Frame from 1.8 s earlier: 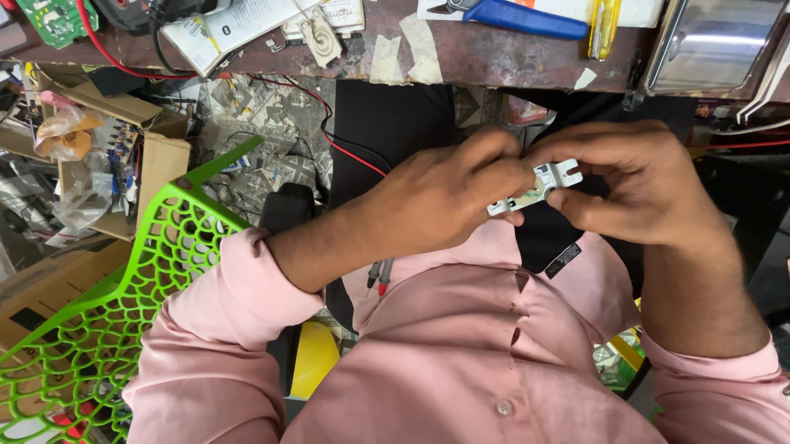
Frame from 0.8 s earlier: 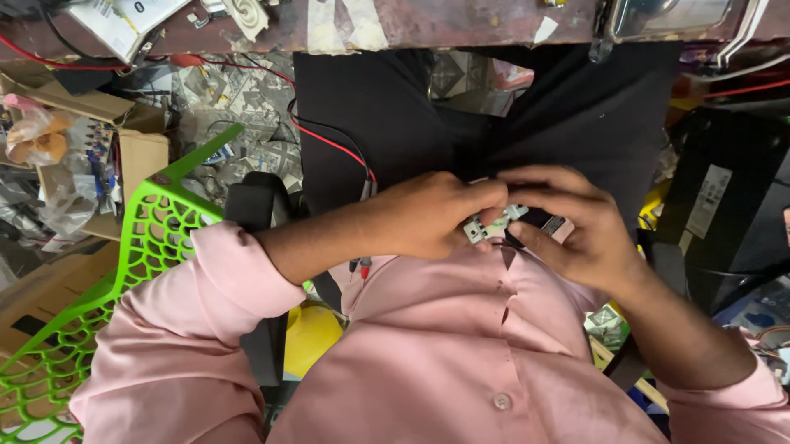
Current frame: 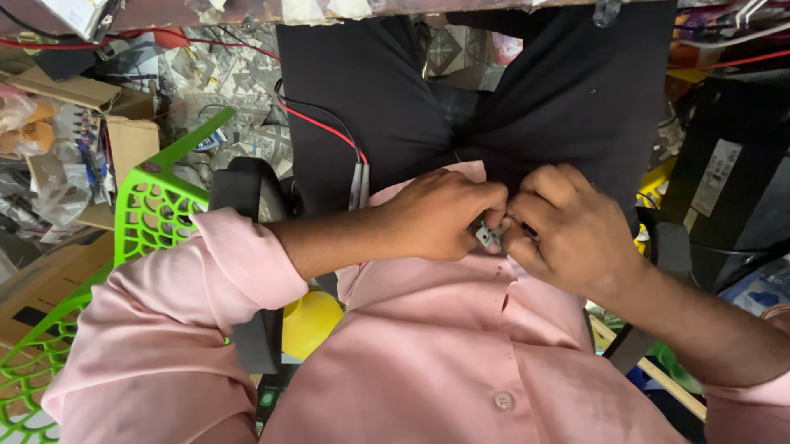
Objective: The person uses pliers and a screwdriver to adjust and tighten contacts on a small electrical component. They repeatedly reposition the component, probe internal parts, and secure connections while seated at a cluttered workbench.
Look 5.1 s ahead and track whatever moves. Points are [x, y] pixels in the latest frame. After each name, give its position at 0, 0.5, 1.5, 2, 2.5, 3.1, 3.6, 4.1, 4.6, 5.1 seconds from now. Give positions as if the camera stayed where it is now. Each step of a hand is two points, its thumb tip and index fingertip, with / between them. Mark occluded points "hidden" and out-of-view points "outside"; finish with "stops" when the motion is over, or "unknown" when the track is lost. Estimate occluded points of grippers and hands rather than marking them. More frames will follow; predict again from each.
small metal thermostat switch with yellow band: [491, 236] [494, 233] [502, 185] [397, 155] [385, 180] [420, 185] [421, 190] [424, 171] [426, 157] [430, 147]
left hand: [483, 239]/[486, 220] [488, 237]/[491, 218] [492, 210]/[481, 187] [414, 194]/[360, 171] [397, 229]/[348, 194] [430, 226]/[389, 196] [426, 228]/[393, 196] [404, 184]/[393, 181] [401, 170]/[392, 168] [417, 165]/[398, 154]
right hand: [511, 227]/[513, 214] [515, 230]/[519, 224] [733, 57]/[731, 58] unknown

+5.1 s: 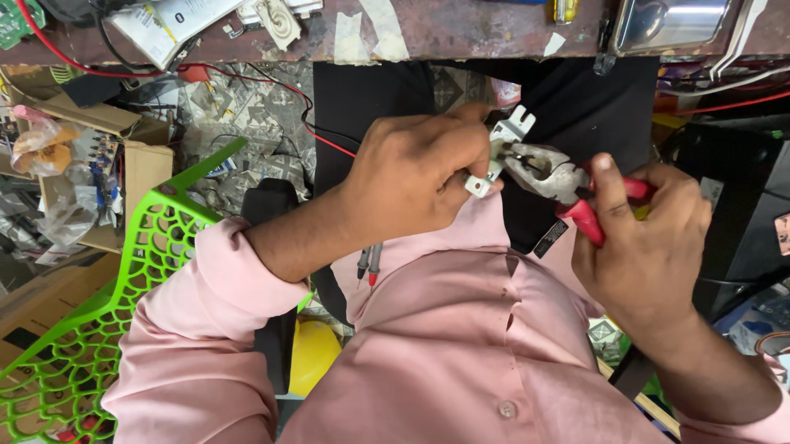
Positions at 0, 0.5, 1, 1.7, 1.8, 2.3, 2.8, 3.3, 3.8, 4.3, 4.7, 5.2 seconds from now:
small metal thermostat switch with yellow band: [496, 153] [492, 170] [475, 146] [473, 154] [471, 149] [453, 106] [471, 118] [468, 135] [445, 139] [452, 116] [497, 155] [475, 176]
red-handled combination pliers: [578, 187] [579, 192] [558, 170] [562, 172] [560, 167] [536, 193] [540, 220] outside outside outside stops
left hand: [481, 170]/[471, 157] [474, 198]/[507, 112] [454, 168]/[474, 84] [452, 179]/[480, 92] [451, 176]/[476, 85] [455, 124]/[456, 26] [473, 144]/[474, 40] [472, 164]/[461, 72] [448, 152]/[413, 118] [432, 134]/[425, 127] [460, 174]/[485, 136] [457, 180]/[477, 122]
right hand: [587, 214]/[603, 154] [599, 205]/[616, 161] [575, 195]/[593, 147] [577, 190]/[594, 140] [575, 188]/[591, 131] [554, 223]/[543, 173] [562, 262]/[556, 208] outside unknown

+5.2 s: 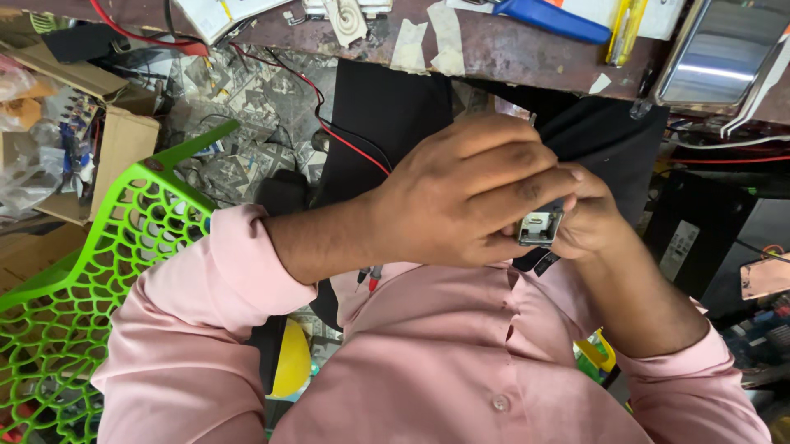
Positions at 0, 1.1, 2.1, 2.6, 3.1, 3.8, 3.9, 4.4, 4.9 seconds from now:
small metal thermostat switch with yellow band: [539, 220] [550, 180] [548, 259] [548, 268] [540, 290] [550, 258] [549, 256] [550, 288] [515, 313]
left hand: [526, 223]/[577, 178] [563, 229]/[544, 126] [533, 284]/[562, 204] [524, 277]/[565, 221] [523, 274]/[577, 251] [519, 261]/[556, 202] [519, 262]/[552, 198] [515, 304]/[566, 236] [510, 313]/[567, 284]
right hand: [569, 194]/[516, 182] [541, 193]/[574, 169] [486, 258]/[488, 212] [493, 267]/[491, 226] [502, 275]/[496, 239] [507, 265]/[503, 236] [506, 266]/[502, 239] [509, 265]/[507, 243] [523, 282]/[522, 263]

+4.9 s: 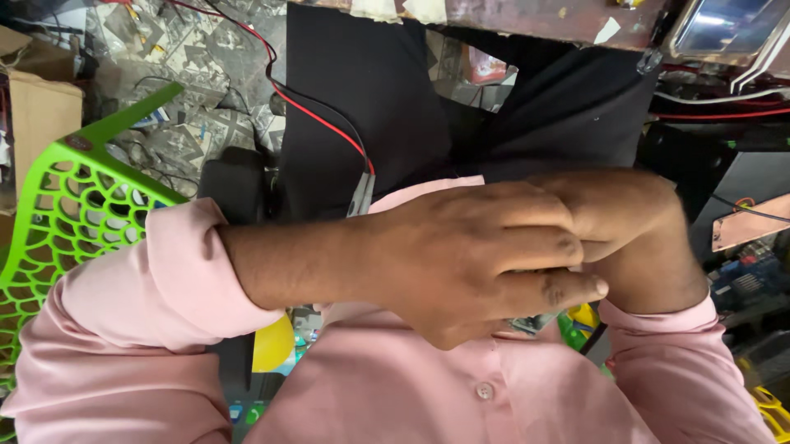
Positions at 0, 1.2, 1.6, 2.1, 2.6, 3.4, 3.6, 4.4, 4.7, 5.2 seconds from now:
small metal thermostat switch with yellow band: [533, 321] [563, 263] [559, 180] [547, 156] [535, 157] [551, 130] [549, 133] [539, 126] [528, 132] [528, 163]
left hand: [528, 323]/[601, 295] [566, 285]/[584, 217] [574, 195]/[574, 123] [537, 100]/[538, 145] [519, 97]/[544, 135] [566, 145]/[550, 101] [561, 138]/[546, 114] [574, 130]/[547, 110] [563, 136]/[520, 130] [548, 100]/[538, 133]
right hand: [537, 282]/[534, 258] [554, 217]/[552, 195] [541, 215]/[558, 181] [521, 199]/[552, 182] [559, 191]/[578, 179] [566, 166]/[550, 204] [568, 164]/[567, 212] [535, 162]/[534, 187] [527, 172]/[520, 197] [578, 222]/[528, 246]

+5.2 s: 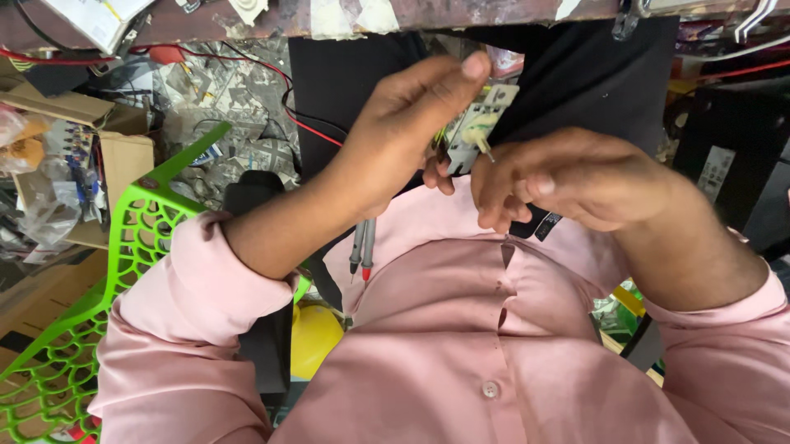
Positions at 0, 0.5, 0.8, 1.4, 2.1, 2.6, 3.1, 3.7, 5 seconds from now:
small metal thermostat switch with yellow band: [478, 128] [474, 116] [477, 111] [483, 130] [478, 137] [483, 141] [485, 157] [498, 94] [519, 109]
left hand: [475, 57]/[490, 97] [475, 41]/[502, 84] [467, 42]/[501, 91] [470, 52]/[519, 91] [477, 83]/[480, 120] [484, 87]/[484, 124] [482, 81]/[521, 151] [512, 146]/[478, 49] [513, 158]/[501, 77]
right hand: [539, 184]/[496, 217] [551, 116]/[539, 99] [513, 118]/[504, 30] [497, 113]/[521, 55] [490, 104]/[515, 72] [493, 119]/[527, 94] [504, 138]/[521, 81] [498, 141]/[518, 48] [532, 134]/[492, 99]

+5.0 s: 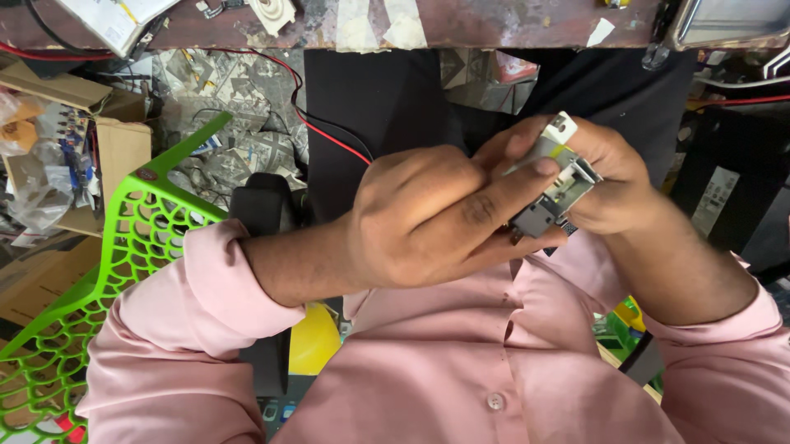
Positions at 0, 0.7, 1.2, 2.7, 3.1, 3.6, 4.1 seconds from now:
small metal thermostat switch with yellow band: [552, 179] [560, 173] [559, 165] [574, 167] [549, 138] [527, 148] [494, 170]
left hand: [544, 228]/[546, 167] [529, 204]/[558, 169] [525, 200]/[565, 170] [529, 194]/[564, 166] [547, 175]/[533, 119] [510, 148]/[520, 117] [461, 164]/[488, 145]
right hand: [559, 196]/[521, 156] [544, 186]/[525, 151] [551, 192]/[530, 151] [546, 201]/[537, 153] [545, 168]/[564, 138] outside unknown

